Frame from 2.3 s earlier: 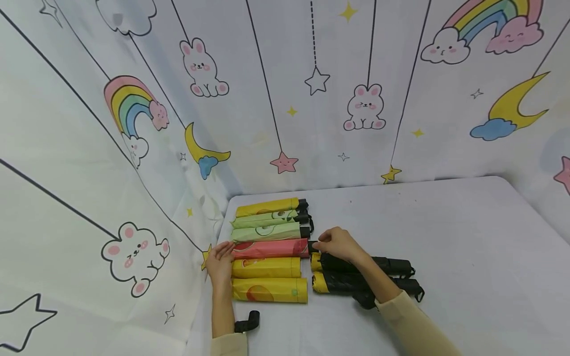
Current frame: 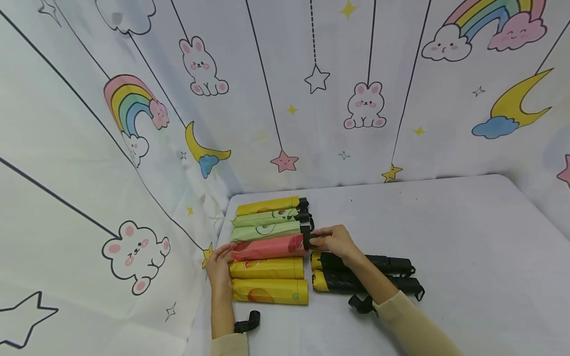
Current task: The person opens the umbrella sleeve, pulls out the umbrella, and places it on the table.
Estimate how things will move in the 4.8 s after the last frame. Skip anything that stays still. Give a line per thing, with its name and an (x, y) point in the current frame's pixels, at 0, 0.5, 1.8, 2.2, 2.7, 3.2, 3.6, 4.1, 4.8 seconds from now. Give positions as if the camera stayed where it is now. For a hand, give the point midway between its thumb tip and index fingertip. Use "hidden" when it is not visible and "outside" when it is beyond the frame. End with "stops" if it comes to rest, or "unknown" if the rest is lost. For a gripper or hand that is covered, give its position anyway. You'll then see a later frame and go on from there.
black umbrella with pink tip: (309, 241) (308, 240) (312, 238) (314, 238) (315, 237) (317, 237) stops
right hand: (313, 238) (314, 235) (323, 233) (325, 233) (330, 231) (334, 231) (337, 231) (340, 231) (343, 230)

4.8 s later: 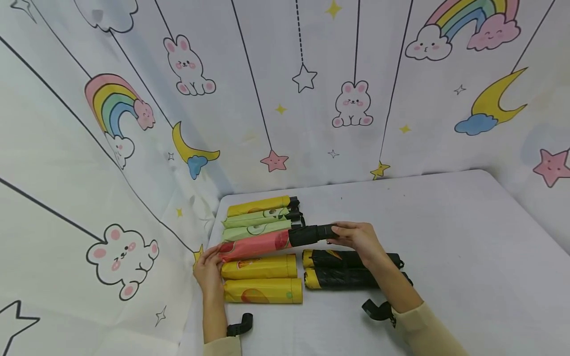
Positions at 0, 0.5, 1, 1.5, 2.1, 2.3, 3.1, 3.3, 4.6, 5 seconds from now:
black umbrella with pink tip: (311, 234) (312, 235) (314, 235) (315, 235) (316, 235) (318, 234) (324, 234) (326, 234) (341, 235) (348, 238)
right hand: (334, 228) (338, 228) (341, 227) (343, 227) (348, 228) (351, 227) (363, 228) (365, 228) (390, 232) (395, 235)

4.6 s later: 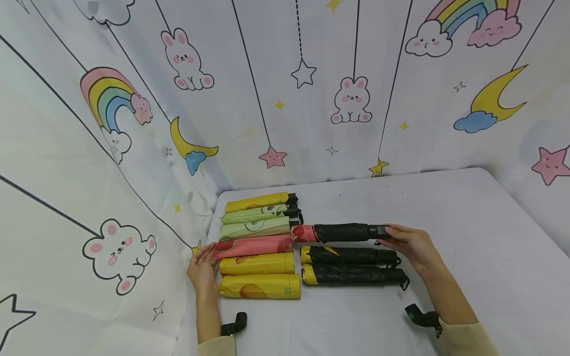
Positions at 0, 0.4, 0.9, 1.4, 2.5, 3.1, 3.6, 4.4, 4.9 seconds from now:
black umbrella with pink tip: (339, 232) (344, 237) (347, 239) (348, 242) (342, 244) (329, 245) stops
left hand: (213, 252) (213, 252) (212, 252) (211, 252) (207, 248) (209, 240) (209, 238) (211, 233) (214, 233)
right hand: (388, 230) (393, 232) (396, 234) (392, 233) (384, 227) (361, 222) (345, 216) (321, 213) (312, 216)

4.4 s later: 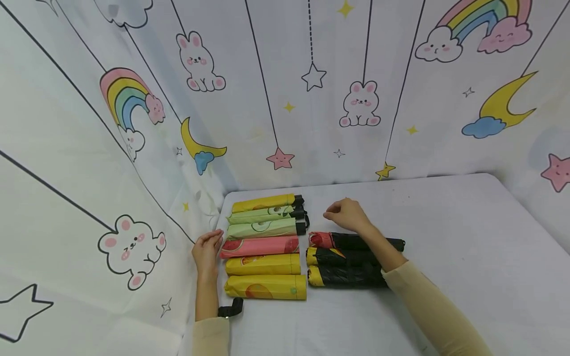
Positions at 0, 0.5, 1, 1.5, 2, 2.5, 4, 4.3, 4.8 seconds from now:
black umbrella with ruffled red tip: (301, 226) (301, 226) (301, 226) (301, 228) (301, 228) (299, 222) (300, 216) stops
right hand: (328, 215) (318, 217) (314, 219) (310, 221) (304, 227) (302, 223) (303, 212) stops

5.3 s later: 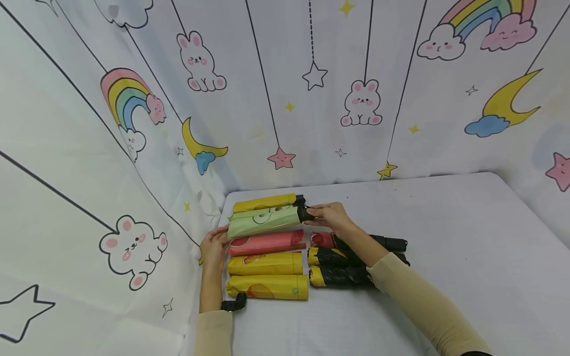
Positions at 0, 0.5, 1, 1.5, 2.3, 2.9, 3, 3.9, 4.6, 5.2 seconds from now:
black umbrella with ruffled red tip: (305, 214) (308, 213) (310, 214) (310, 214) (312, 214) (314, 213) (314, 213) (317, 214) (321, 215) (323, 215)
right hand: (309, 209) (313, 210) (316, 209) (321, 208) (330, 207) (332, 207) (333, 206) (336, 208) (340, 208) (347, 208)

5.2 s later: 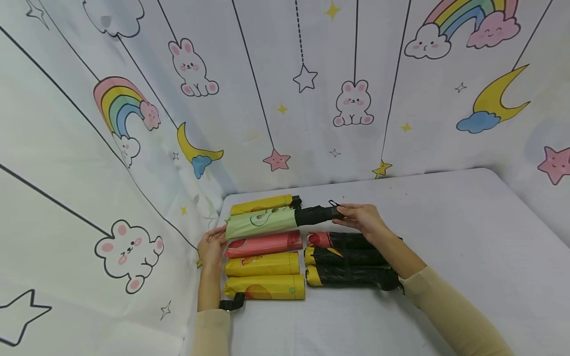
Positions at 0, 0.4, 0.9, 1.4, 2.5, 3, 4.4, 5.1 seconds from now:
black umbrella with ruffled red tip: (317, 215) (319, 214) (320, 215) (322, 215) (328, 214) (334, 215) (351, 224) (352, 225)
right hand: (341, 208) (343, 207) (348, 207) (353, 207) (365, 206) (374, 208) (392, 220) (383, 221)

